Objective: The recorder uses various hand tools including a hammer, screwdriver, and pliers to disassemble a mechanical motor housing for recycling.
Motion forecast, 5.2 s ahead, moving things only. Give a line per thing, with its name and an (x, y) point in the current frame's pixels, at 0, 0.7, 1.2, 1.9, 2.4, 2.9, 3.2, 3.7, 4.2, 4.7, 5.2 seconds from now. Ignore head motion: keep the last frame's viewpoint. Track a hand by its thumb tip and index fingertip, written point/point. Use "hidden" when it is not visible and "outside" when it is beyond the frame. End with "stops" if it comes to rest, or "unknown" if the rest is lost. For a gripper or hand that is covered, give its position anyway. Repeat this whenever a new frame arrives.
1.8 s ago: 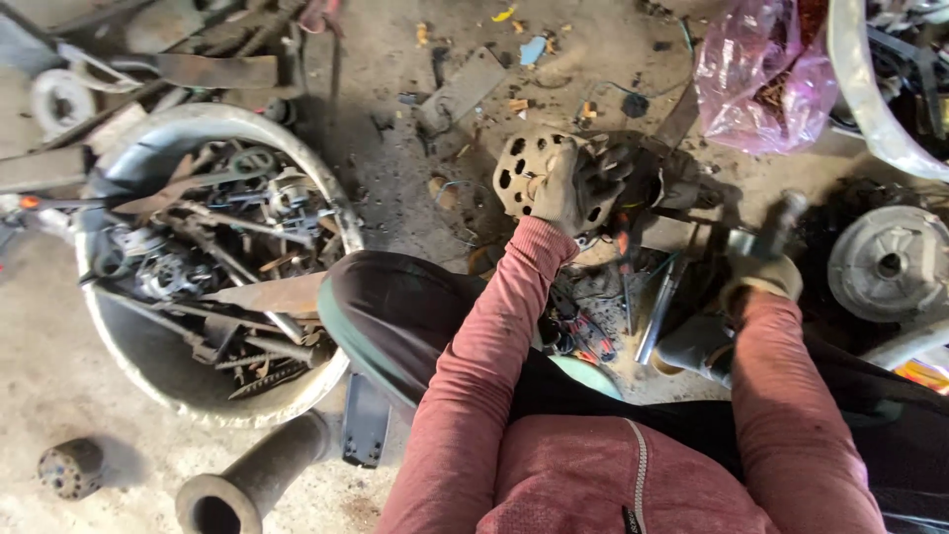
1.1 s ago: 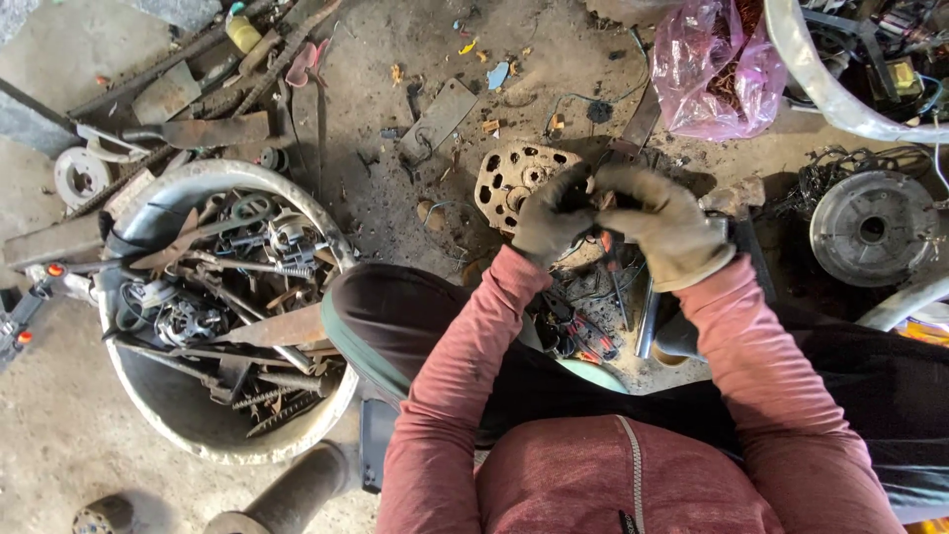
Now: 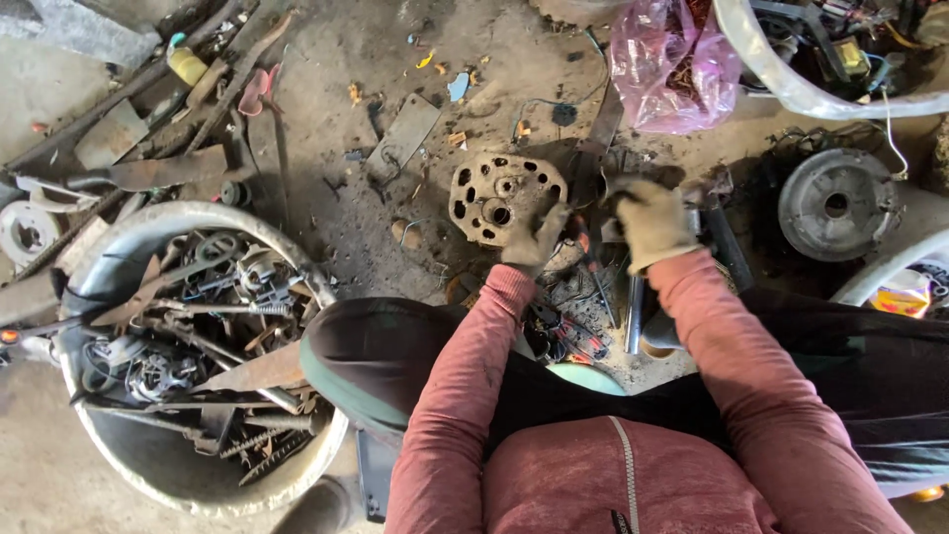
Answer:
small clump of copper wire: (611, 200) (688, 95) (650, 47) outside outside outside outside outside outside hidden hidden
small motor part with wires: hidden hidden hidden hidden hidden hidden hidden hidden hidden (678, 274) (663, 334)
short yellow wire: hidden hidden hidden hidden hidden hidden hidden hidden hidden (661, 294) (645, 344)
black cable piece: hidden hidden hidden hidden hidden hidden hidden hidden hidden (699, 227) (665, 269)
left hand: (555, 212)/(559, 204) (519, 212)/(496, 188) (540, 214)/(510, 197) (531, 218)/(505, 209) (524, 213)/(496, 205) (526, 224)/(496, 218) (516, 236)/(489, 229) (521, 267)/(495, 260) (521, 249)/(492, 239) (653, 349)/(659, 303) (592, 313)/(555, 275)
right hand: (611, 210)/(604, 200) (694, 71)/(687, 74) unknown

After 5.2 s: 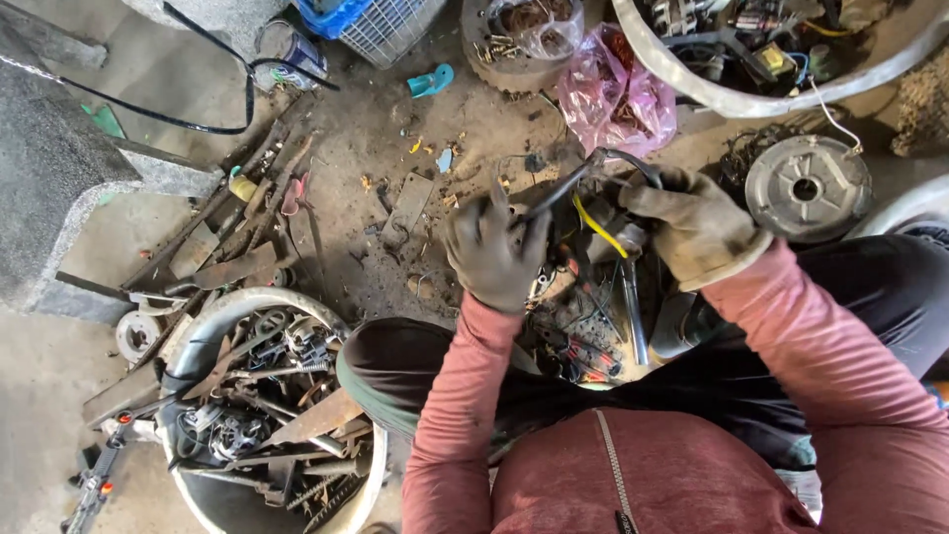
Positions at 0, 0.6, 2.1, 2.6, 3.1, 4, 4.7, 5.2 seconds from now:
small motor part with wires: (608, 215) (577, 241) (593, 233) (561, 232) (529, 234) (496, 238) (496, 238) (506, 236)
short yellow wire: (596, 227) (557, 249) (564, 240) (524, 234) (521, 245) hidden hidden hidden
black cable piece: (593, 160) hidden (561, 185) (544, 178) (550, 153) hidden hidden hidden
left hand: (553, 216)/(517, 192) (585, 269)/(564, 220) (572, 266)/(560, 245) (588, 274)/(534, 227) (509, 252)/(506, 236) (488, 241)/(477, 224) (470, 242)/(479, 224) (483, 238)/(490, 222)
right hand: (638, 200)/(627, 208) (591, 242)/(602, 229) (608, 183)/(607, 188) (584, 191)/(564, 180) (566, 179)/(557, 173) (659, 260)/(673, 240) (663, 250)/(677, 241) (645, 276)/(666, 232)

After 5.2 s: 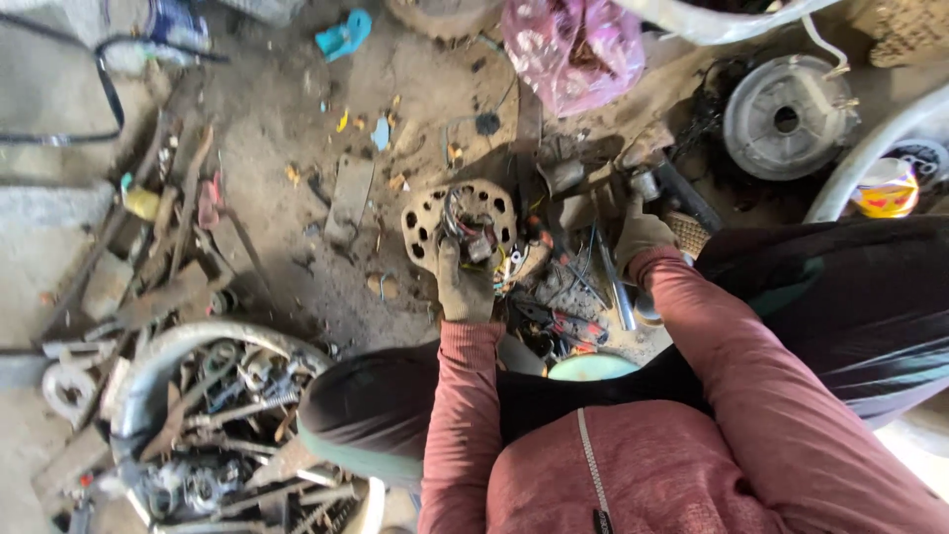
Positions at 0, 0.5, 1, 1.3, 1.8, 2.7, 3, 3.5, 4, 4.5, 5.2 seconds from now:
small motor part with wires: (473, 236) (471, 241) (463, 259) (455, 270) (433, 287) (454, 290) (462, 280) (468, 269) (455, 270) (469, 271) (483, 258)
large rusty metal shears: hidden (659, 178) (595, 233) (597, 267) (597, 273) (554, 294) (550, 292) (542, 293) (524, 292) (536, 282) (541, 296)
black cable piece: hidden hidden hidden hidden (443, 238) (459, 230) (474, 222) (489, 223) (468, 237) hidden hidden
left hand: (448, 244)/(452, 220) (462, 253)/(445, 220) (482, 288)/(423, 238) (501, 302)/(414, 255) (483, 301)/(387, 261) (501, 287)/(409, 295) (494, 293)/(414, 271) (457, 280)/(431, 246) (470, 299)/(418, 276) (497, 264)/(435, 264) (464, 266)/(445, 230)
right hand: (626, 244)/(644, 193) (648, 208)/(646, 180) (572, 318)/(553, 299) (600, 312)/(583, 276) (604, 279)/(589, 277) (575, 323)/(583, 302) (566, 314)/(570, 293) (564, 338)/(564, 313) (533, 338)/(525, 270) (549, 297)/(554, 311) (554, 348)/(537, 331)

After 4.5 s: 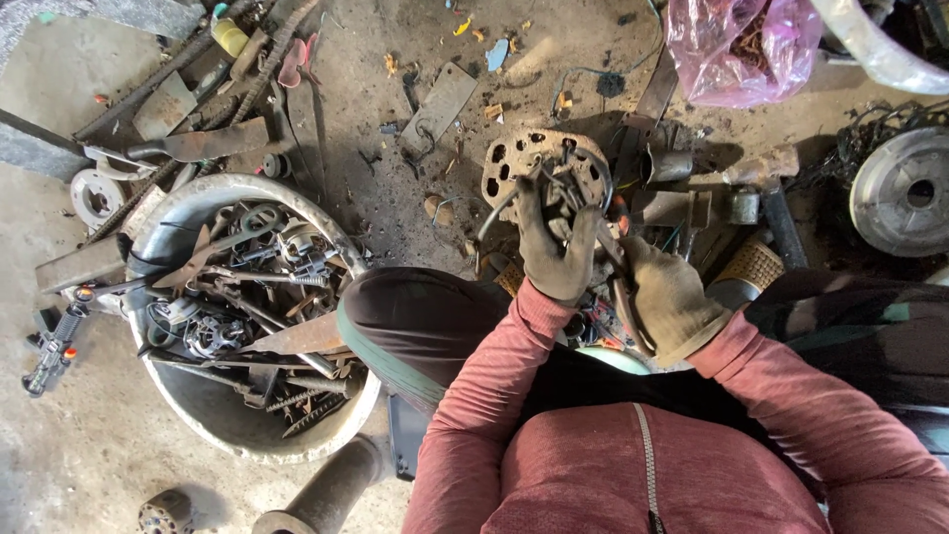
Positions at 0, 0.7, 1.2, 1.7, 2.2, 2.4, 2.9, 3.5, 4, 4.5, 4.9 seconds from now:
small motor part with wires: (564, 211) (566, 206) (554, 200) (549, 205) (566, 212) (566, 209) (574, 207) (578, 213) (583, 215) (584, 221) (587, 213)
large rusty metal shears: (608, 249) (624, 261) (611, 255) (605, 258) (602, 261) (601, 266) (615, 271) (615, 268) (621, 277) (618, 272) (622, 266)
left hand: (590, 214)/(537, 190) (546, 208)/(534, 167) (535, 213)/(513, 171) (523, 205)/(511, 166) (511, 186)/(531, 161) (539, 222)/(515, 180) (533, 194)/(533, 172) (550, 210)/(544, 178) (540, 204)/(548, 177) (535, 193)/(574, 176) (523, 202)/(556, 175)
right hand: (617, 267)/(615, 284) (620, 316)/(605, 294) (629, 261)/(605, 264) (602, 304)/(611, 263) (603, 301)/(606, 260) (597, 309)/(597, 265) (614, 309)/(607, 288) (603, 311)/(597, 273) (617, 321)/(621, 324) (619, 329)/(609, 330) (606, 307)/(607, 260)

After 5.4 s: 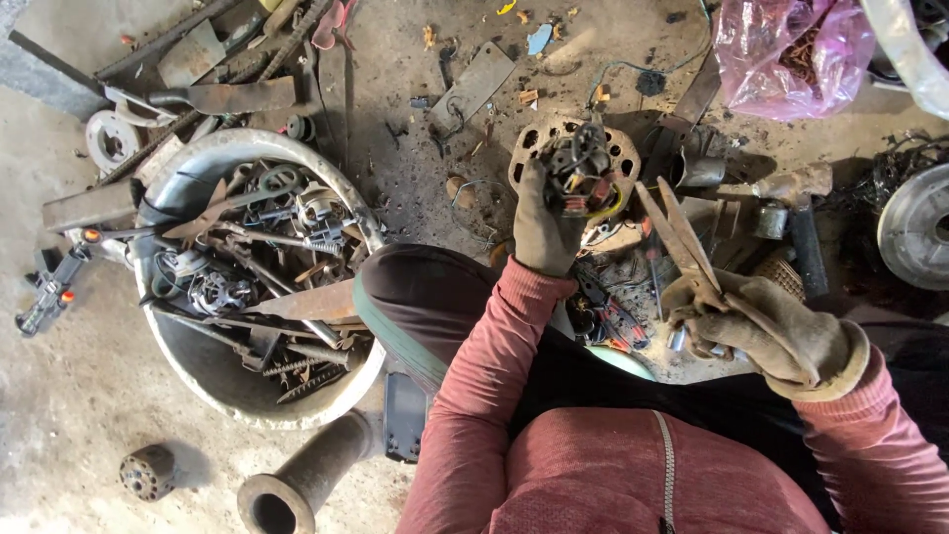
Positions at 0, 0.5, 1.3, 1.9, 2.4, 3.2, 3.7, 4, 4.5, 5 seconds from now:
small motor part with wires: (580, 175) (586, 177) (600, 209) (611, 230) (612, 238) (620, 242) (615, 225) (574, 196) (528, 176) (523, 140)
large rusty metal shears: (703, 277) (663, 284) (647, 262) (637, 269) (644, 269) (651, 264) (776, 265) (706, 207) (651, 96) (593, 81)
short yellow wire: (608, 209) hidden hidden hidden hidden hidden (619, 268) (602, 236) (549, 212) (537, 192)
black cable piece: hidden hidden (639, 200) (651, 215) (671, 200) (671, 216) (644, 180) (627, 157) (567, 149) hidden
left hand: (528, 169)/(564, 149) (540, 187)/(551, 145) (573, 215)/(561, 178) (558, 221)/(612, 202) (564, 197)/(619, 188) (584, 210)/(626, 196) (600, 211)/(611, 188) (531, 167)/(581, 149) (475, 159)/(514, 140) (468, 113)/(502, 102)
right hand: (697, 332)/(666, 315) (648, 334)/(645, 301) (645, 291)/(681, 276) (662, 290)/(665, 256) (634, 324)/(633, 319) (626, 301)/(652, 276) (708, 287)/(665, 308) (720, 242)/(685, 268) (639, 121)/(630, 149) (578, 105)/(562, 79)

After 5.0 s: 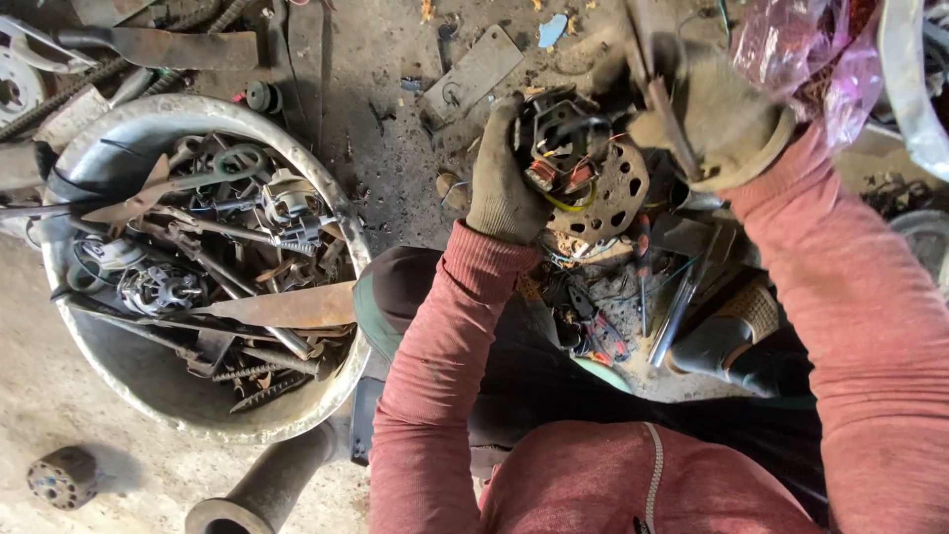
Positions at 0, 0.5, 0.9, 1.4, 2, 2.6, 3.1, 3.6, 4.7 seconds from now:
small motor part with wires: (565, 144) (551, 140) (505, 99) (653, 190) (663, 132) (689, 186) (633, 166) (616, 130) (608, 120)
large rusty metal shears: (657, 92) (676, 102) (709, 92) (723, 88) (793, 137) (846, 179) outside (837, 149) (658, 227)
short yellow wire: (571, 205) (565, 185) (525, 143) (598, 113) (688, 77) (761, 198) (935, 238) (789, 216) (781, 196)
left hand: (508, 103)/(547, 96) (496, 111)/(539, 97) (455, 93)/(492, 67) (674, 207)/(679, 118) (652, 165)/(645, 132) (695, 215)/(702, 160) (628, 166)/(628, 162) (601, 160)/(600, 136) (592, 122)/(599, 111)
right hand: (633, 116)/(621, 84) (620, 172)/(607, 123) (649, 109)/(661, 80) (681, 134)/(682, 110) (743, 173)/(739, 134) (774, 212)/(806, 187) (875, 279)/(891, 249) (781, 204)/(802, 188) (666, 271)/(661, 264)

